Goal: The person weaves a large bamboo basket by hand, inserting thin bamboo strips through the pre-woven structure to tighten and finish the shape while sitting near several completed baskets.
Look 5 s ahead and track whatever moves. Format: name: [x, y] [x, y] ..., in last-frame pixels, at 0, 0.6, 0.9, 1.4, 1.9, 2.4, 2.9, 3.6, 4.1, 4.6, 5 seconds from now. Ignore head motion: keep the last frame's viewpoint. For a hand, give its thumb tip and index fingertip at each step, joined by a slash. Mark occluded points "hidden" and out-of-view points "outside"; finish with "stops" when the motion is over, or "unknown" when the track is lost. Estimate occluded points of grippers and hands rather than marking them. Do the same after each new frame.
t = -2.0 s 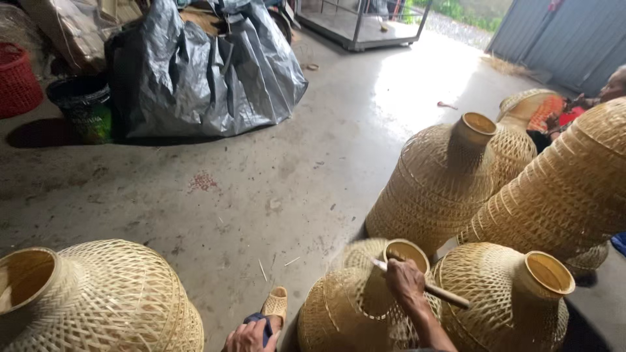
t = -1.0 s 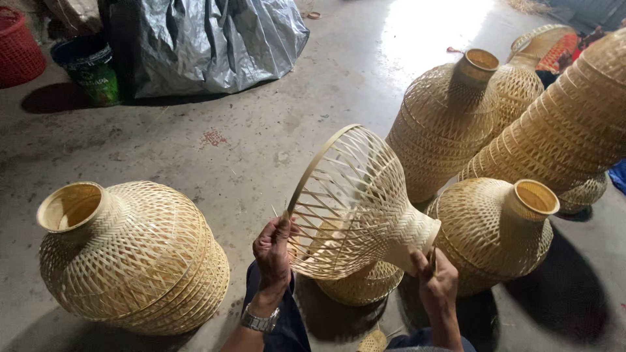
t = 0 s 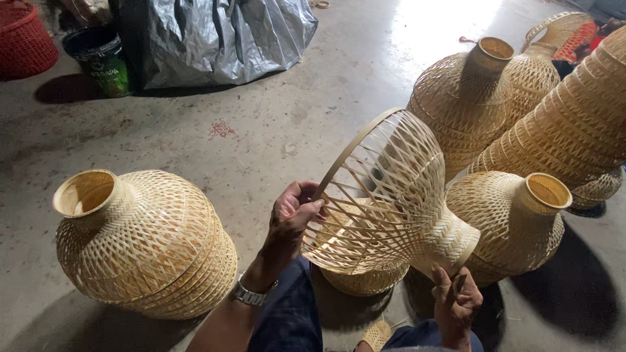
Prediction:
funnel-shaped woven bamboo basket: [386, 200] [385, 205] [384, 205] [380, 213] [379, 213] [385, 212] [392, 204] [400, 204] [398, 204] [393, 208] [390, 210]
knife with long wooden handle: [453, 291] [454, 288] [453, 289] [455, 282] [449, 282] [462, 274] [471, 281] [476, 292] [467, 296] [464, 294] [468, 281]
left hand: [318, 201]/[322, 190] [318, 205]/[329, 198] [320, 206]/[330, 199] [319, 203]/[335, 195] [314, 212]/[326, 205] [334, 218]/[331, 191] [314, 201]/[320, 193] [319, 199]/[327, 189] [322, 198]/[332, 192] stops
right hand: [440, 265]/[438, 272] [435, 271]/[435, 272] [435, 270]/[436, 267] [441, 262]/[437, 259] [433, 263]/[431, 255] [444, 253]/[445, 247] [452, 259]/[456, 257] [461, 269]/[461, 266] [451, 271]/[454, 289] [448, 272]/[447, 271] [459, 262]/[453, 268]

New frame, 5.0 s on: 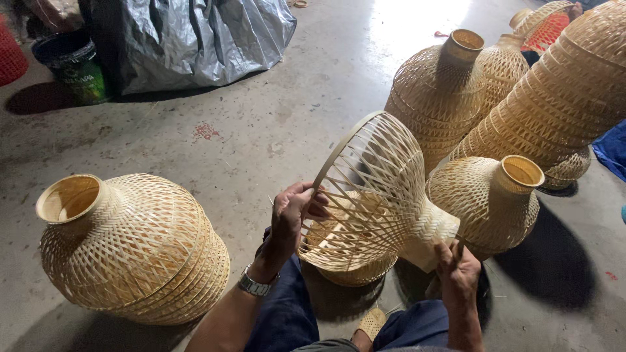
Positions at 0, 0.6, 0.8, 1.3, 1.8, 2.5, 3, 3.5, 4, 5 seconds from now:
funnel-shaped woven bamboo basket: [376, 198] [384, 190] [387, 187] [389, 189] [371, 172] [344, 148] [346, 151] [349, 163] [337, 144] [331, 170]
knife with long wooden handle: [452, 260] [454, 262] [458, 262] [462, 261] [441, 265] [389, 247] [390, 254] [401, 253] [399, 239] [416, 233]
left hand: [307, 191]/[323, 186] [313, 204]/[321, 190] [303, 191]/[319, 186] [329, 175]/[339, 172] [320, 181]/[329, 171] [298, 177]/[303, 166] [299, 180]/[304, 168] [297, 176]/[304, 167] [276, 168]/[282, 158] [282, 158]/[293, 153]
right hand: [442, 243]/[438, 249] [447, 243]/[444, 239] [451, 243]/[446, 239] [454, 244]/[449, 236] [448, 229]/[445, 226] [354, 221]/[370, 186] [339, 219]/[343, 184] [345, 220]/[346, 194] [392, 215]/[396, 187] [337, 222]/[328, 195]

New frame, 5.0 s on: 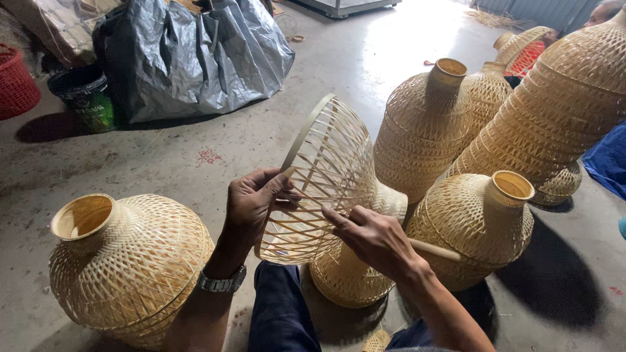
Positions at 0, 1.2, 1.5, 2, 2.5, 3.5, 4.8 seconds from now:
funnel-shaped woven bamboo basket: [328, 186] [337, 197] [347, 199] [359, 195] [361, 199] [373, 197] [374, 204]
knife with long wooden handle: [409, 242] [421, 244] [432, 249] [438, 253] [436, 262] [443, 268] [445, 269]
left hand: [282, 176]/[292, 172] [273, 186]/[287, 186] [289, 201]/[296, 187] [291, 212]/[296, 200] [298, 210]/[306, 203] [309, 205]/[316, 201] [307, 206]/[321, 199]
right hand: [335, 235]/[325, 209] [403, 234]/[401, 237] [414, 233]/[414, 230] [422, 237]/[419, 235] [421, 247]/[419, 243] [429, 254]/[427, 253] [433, 252]/[430, 250]

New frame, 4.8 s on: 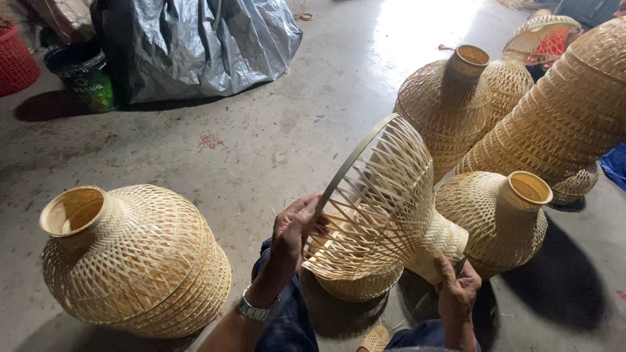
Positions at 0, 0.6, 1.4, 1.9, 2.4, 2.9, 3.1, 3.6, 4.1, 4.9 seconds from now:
knife with long wooden handle: [453, 276] [456, 281] [460, 284] [460, 286] [454, 284] [462, 282] [460, 283] [457, 285] [461, 285] [453, 287]
left hand: [309, 207]/[325, 200] [309, 210]/[314, 206] [316, 215]/[326, 211] [323, 214]/[331, 200] [317, 219]/[328, 208] [314, 228]/[327, 216] [304, 206]/[326, 198] [327, 211]/[332, 203] [325, 221]/[332, 207] [319, 221]/[327, 215]
right hand: [441, 258]/[438, 255] [445, 264]/[442, 254] [447, 267]/[446, 258] [445, 269]/[444, 259] [442, 267]/[438, 260] [448, 263]/[447, 254] [445, 265]/[446, 255] [441, 267]/[442, 256] [449, 268]/[446, 258] [442, 271]/[440, 260]

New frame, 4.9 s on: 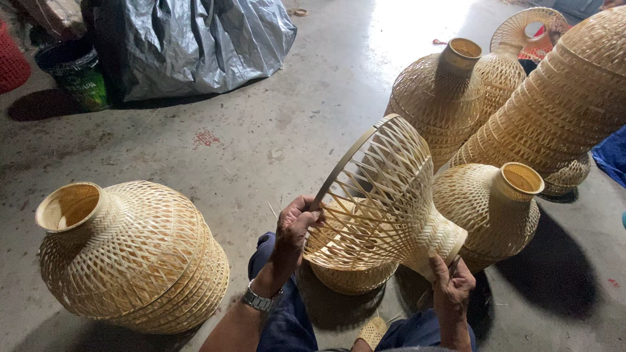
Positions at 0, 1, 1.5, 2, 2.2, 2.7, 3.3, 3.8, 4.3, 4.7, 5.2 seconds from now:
left hand: [316, 211]/[324, 205] [311, 211]/[312, 199] [312, 214]/[315, 200] [314, 206]/[318, 203] [311, 217]/[315, 212] [309, 193]/[316, 191] [311, 231]/[321, 231] [300, 210]/[312, 217] [303, 222]/[315, 228] [298, 211]/[306, 213] [279, 182]/[285, 187]
right hand: [437, 258]/[435, 248] [431, 261]/[429, 250] [432, 261]/[430, 251] [438, 259]/[433, 259] [441, 257]/[436, 250] [426, 261]/[426, 252] [459, 250]/[451, 247] [456, 253]/[448, 245] [450, 253]/[444, 245] [446, 251]/[439, 247] [442, 254]/[437, 245]

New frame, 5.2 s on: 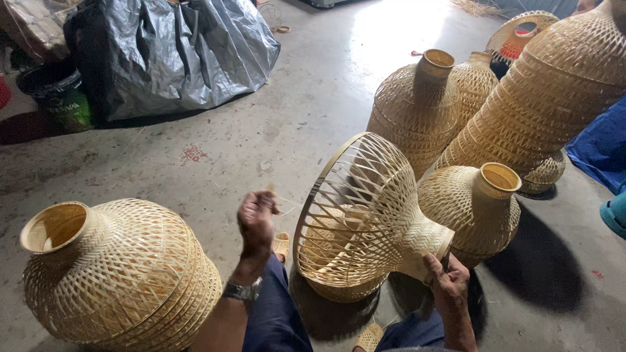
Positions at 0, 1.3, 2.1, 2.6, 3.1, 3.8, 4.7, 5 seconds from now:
funnel-shaped woven bamboo basket: [367, 215] [361, 210] [339, 179] [319, 164] [324, 161] [325, 165] [329, 166] [334, 177]
knife with long wooden handle: [440, 274] [435, 276] [403, 306] [387, 290] [371, 267] [384, 262] [377, 262] [364, 263]
left hand: [267, 194]/[273, 199] [298, 206]/[306, 204] [298, 199]/[303, 195] [258, 200]/[255, 194] [260, 203]/[259, 195] [264, 208]/[260, 199] [271, 207]/[267, 198] [284, 206]/[286, 202]
right hand: [429, 256]/[424, 247] [419, 256]/[418, 247] [403, 284]/[385, 292] [371, 257]/[363, 253] [339, 240]/[350, 201] [342, 238]/[353, 194] [340, 240]/[345, 205] [318, 247]/[327, 203]

